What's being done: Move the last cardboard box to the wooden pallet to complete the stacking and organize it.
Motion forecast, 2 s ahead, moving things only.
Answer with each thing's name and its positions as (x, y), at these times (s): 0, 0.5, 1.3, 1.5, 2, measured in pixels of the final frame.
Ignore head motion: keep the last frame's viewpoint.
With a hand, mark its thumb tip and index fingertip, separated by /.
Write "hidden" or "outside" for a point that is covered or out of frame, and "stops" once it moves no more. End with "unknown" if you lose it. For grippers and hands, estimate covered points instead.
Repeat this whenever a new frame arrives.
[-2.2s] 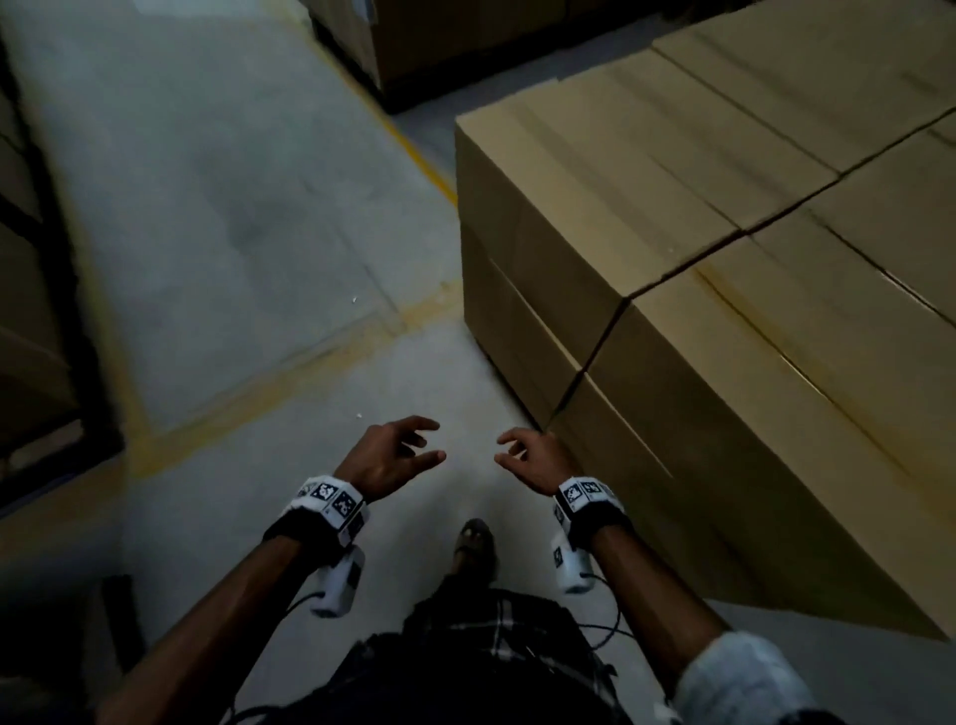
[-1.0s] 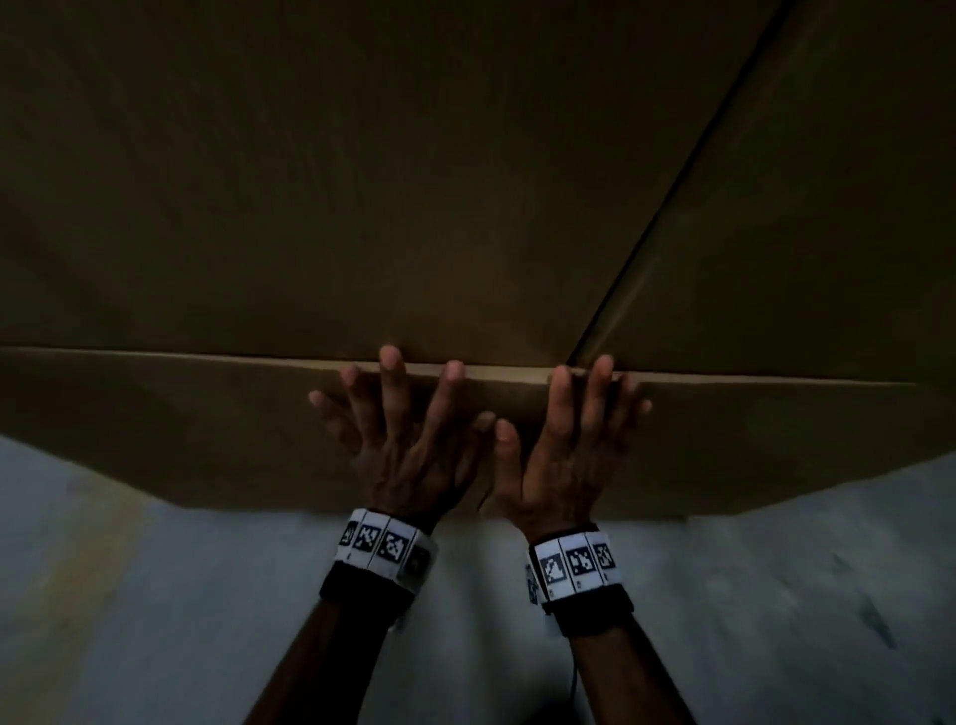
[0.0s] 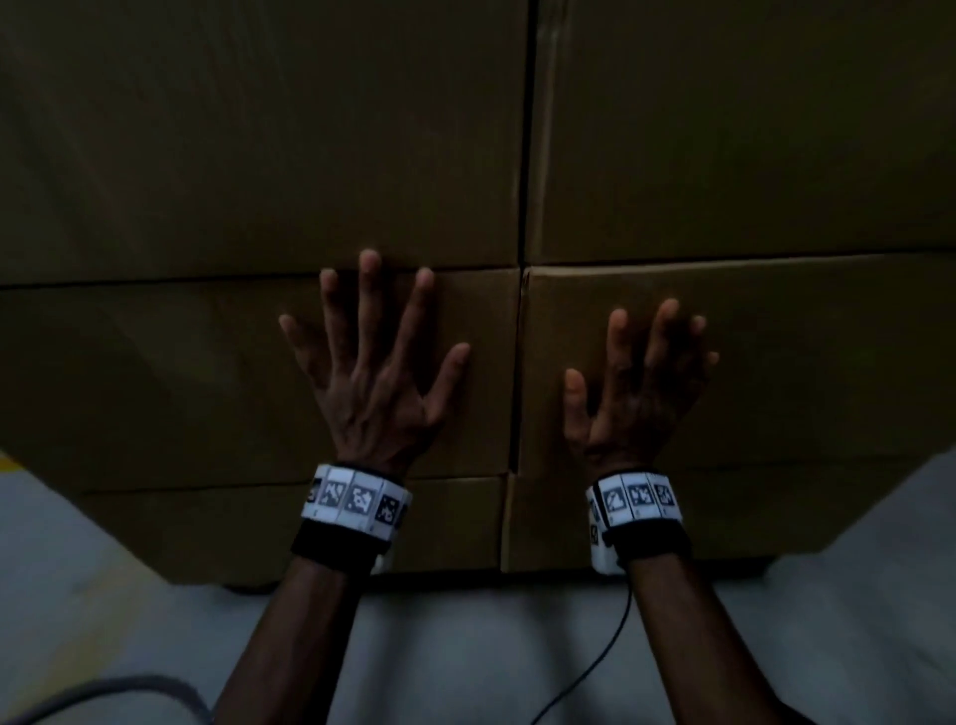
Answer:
brown cardboard box: (269, 381) (320, 381) stops
left hand: (462, 345)/(415, 271) (480, 421)/(454, 364) (460, 455)/(451, 410) (459, 456)/(448, 414) (402, 558)/(395, 519)
right hand: (570, 361)/(628, 304) (538, 413)/(580, 362) (514, 432)/(531, 391) (512, 448)/(532, 407) (451, 626)/(453, 610)

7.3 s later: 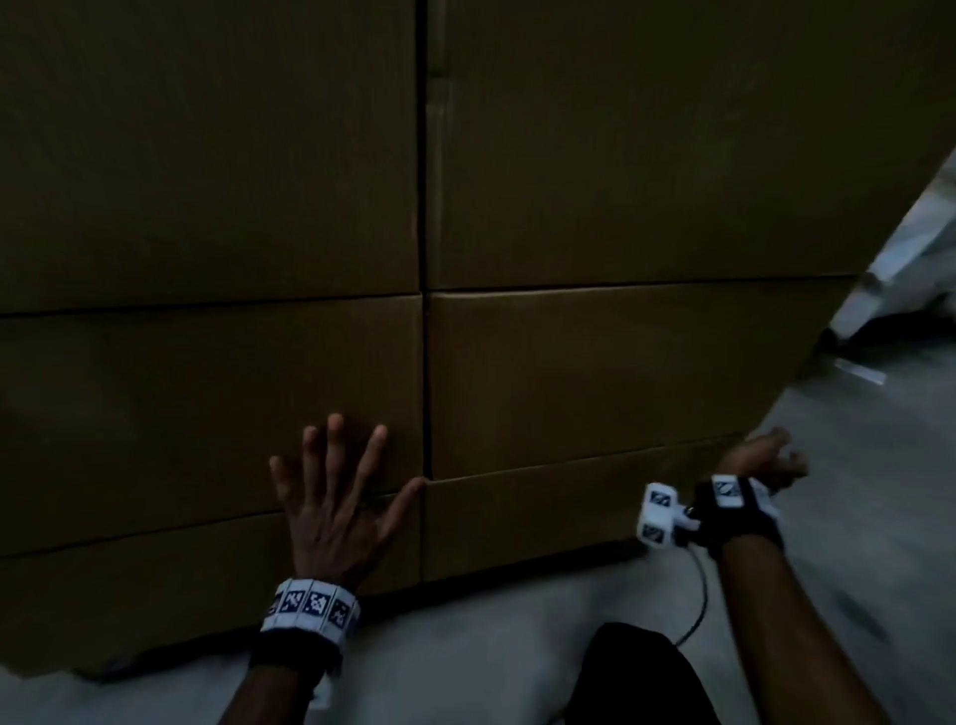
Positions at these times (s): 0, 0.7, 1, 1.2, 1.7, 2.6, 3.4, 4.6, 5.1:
left hand: (419, 491)/(375, 420) (407, 495)/(380, 428) (410, 494)/(384, 428) (409, 494)/(381, 429) (408, 488)/(380, 430) (400, 498)/(372, 444) (366, 504)/(360, 458) (347, 283)/(303, 189) unknown
right hand: (769, 482)/(766, 499) (789, 398)/(770, 401) (780, 418)/(755, 414) (768, 415)/(751, 412) (794, 400)/(758, 399) (589, 427)/(642, 408) (456, 451)/(483, 410) (387, 242)/(422, 154) outside

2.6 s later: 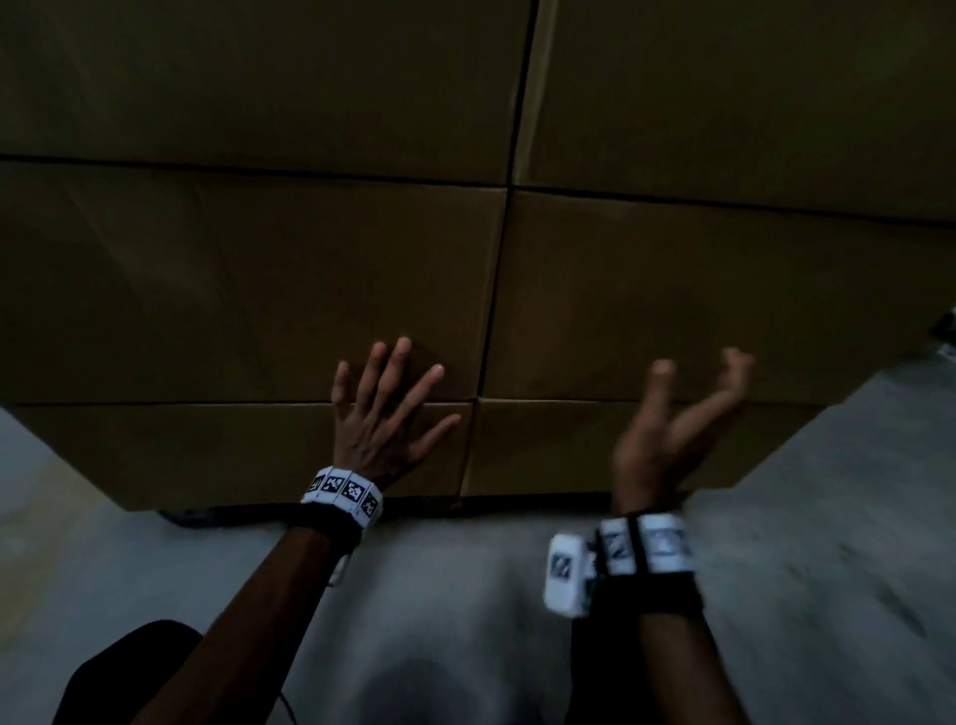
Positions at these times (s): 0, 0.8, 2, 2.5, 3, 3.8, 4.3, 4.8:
left hand: (455, 411)/(435, 354) (419, 413)/(421, 368) (436, 172)/(405, 50) unknown
right hand: (668, 365)/(729, 354) (514, 375)/(550, 336) (487, 125)/(543, 15) unknown

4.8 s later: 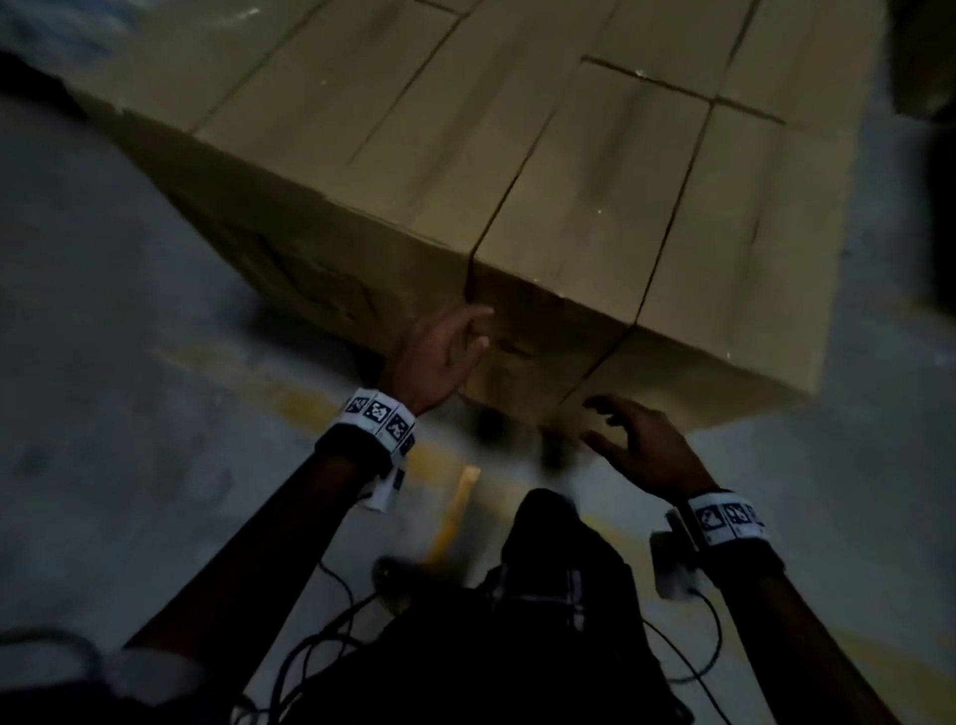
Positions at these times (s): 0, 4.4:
left hand: (484, 338)/(489, 312) (461, 373)/(475, 362)
right hand: (583, 436)/(583, 406) (442, 407)/(456, 389)

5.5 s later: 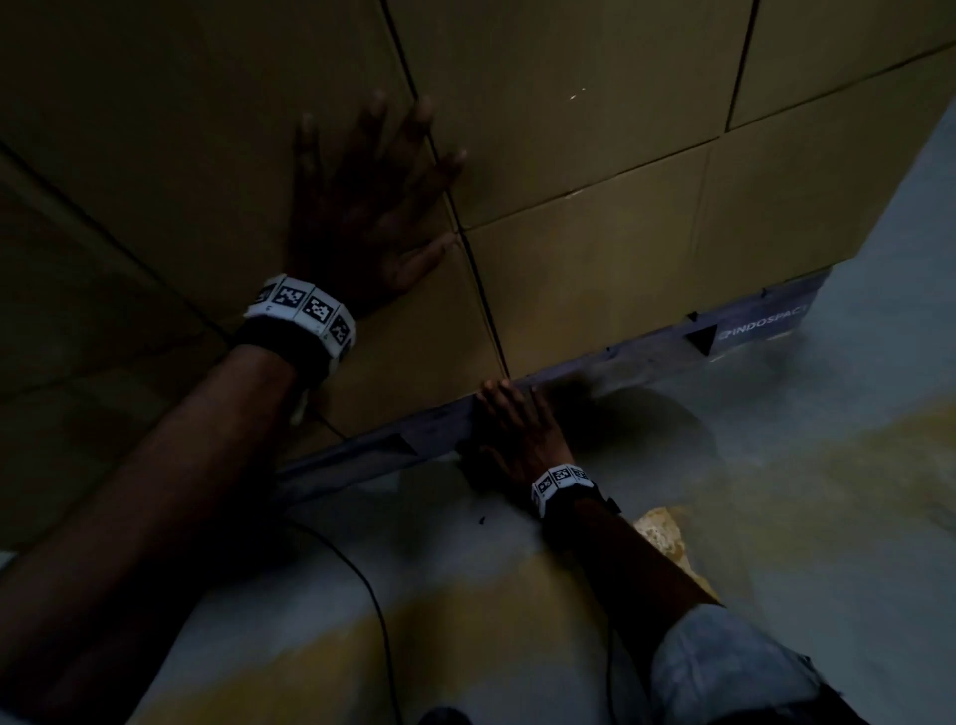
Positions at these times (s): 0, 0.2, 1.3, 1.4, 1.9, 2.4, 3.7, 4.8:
left hand: (452, 234)/(454, 143) (445, 240)/(446, 156) (295, 428)/(271, 386) (300, 426)/(273, 385) (319, 422)/(277, 386) (314, 420)/(280, 382) (251, 523)/(207, 514) outside
right hand: (485, 454)/(486, 392) (484, 455)/(487, 395) (351, 489)/(320, 455) (355, 475)/(330, 452) (371, 463)/(336, 444) (368, 466)/(341, 446) (225, 533)/(205, 497) (75, 596)/(100, 563)

